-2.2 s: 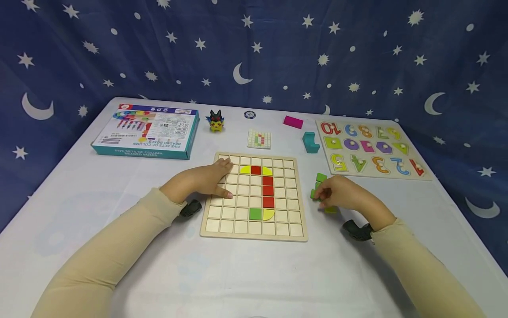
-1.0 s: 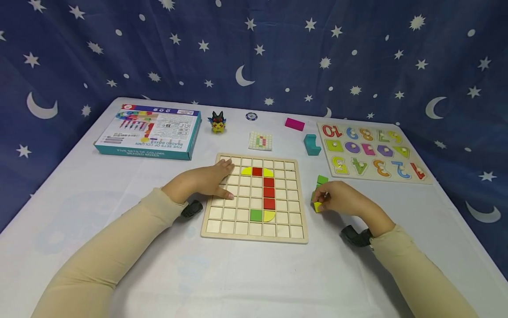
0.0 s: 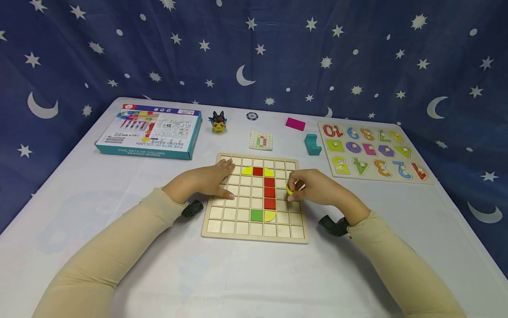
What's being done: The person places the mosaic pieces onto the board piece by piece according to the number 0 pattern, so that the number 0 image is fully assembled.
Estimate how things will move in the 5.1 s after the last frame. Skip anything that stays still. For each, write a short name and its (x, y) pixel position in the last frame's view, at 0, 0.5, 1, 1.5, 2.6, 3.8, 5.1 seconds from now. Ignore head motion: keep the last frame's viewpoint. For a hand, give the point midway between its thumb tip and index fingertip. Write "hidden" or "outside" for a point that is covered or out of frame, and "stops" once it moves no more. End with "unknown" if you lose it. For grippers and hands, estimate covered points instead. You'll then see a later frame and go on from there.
yellow quarter-circle tile: (289, 190) (276, 193) (261, 199) (245, 211) stops
green square tile: (316, 196) (316, 196) (316, 196) (316, 196) (316, 196) (320, 198) (257, 189)
right hand: (290, 195) (272, 199) (259, 200) (246, 211) (249, 204) (314, 199) (254, 189)

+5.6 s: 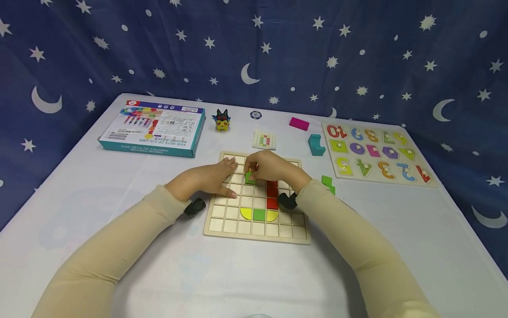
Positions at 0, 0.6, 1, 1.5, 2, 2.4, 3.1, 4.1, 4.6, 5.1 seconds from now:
green square tile: (326, 180) (326, 180) (326, 180) (326, 180) (326, 180) (324, 181) (310, 177) (248, 188) stops
right hand: (247, 178) (245, 179) (248, 176) (295, 171) (320, 179) (322, 182) (310, 173) (246, 186) (247, 186) (280, 180)

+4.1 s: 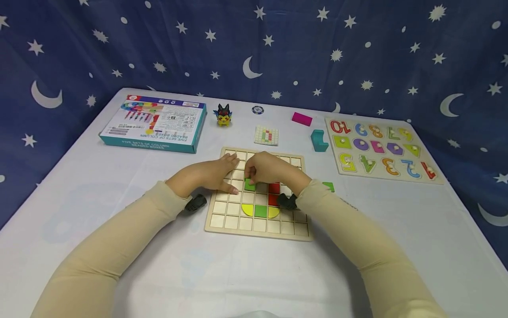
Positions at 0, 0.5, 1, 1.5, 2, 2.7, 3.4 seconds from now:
green square tile: (329, 186) (329, 186) (329, 186) (329, 186) (324, 186) (310, 181) (283, 183)
right hand: (247, 182) (249, 182) (282, 177) (316, 185) (321, 188) (308, 184) (279, 179)

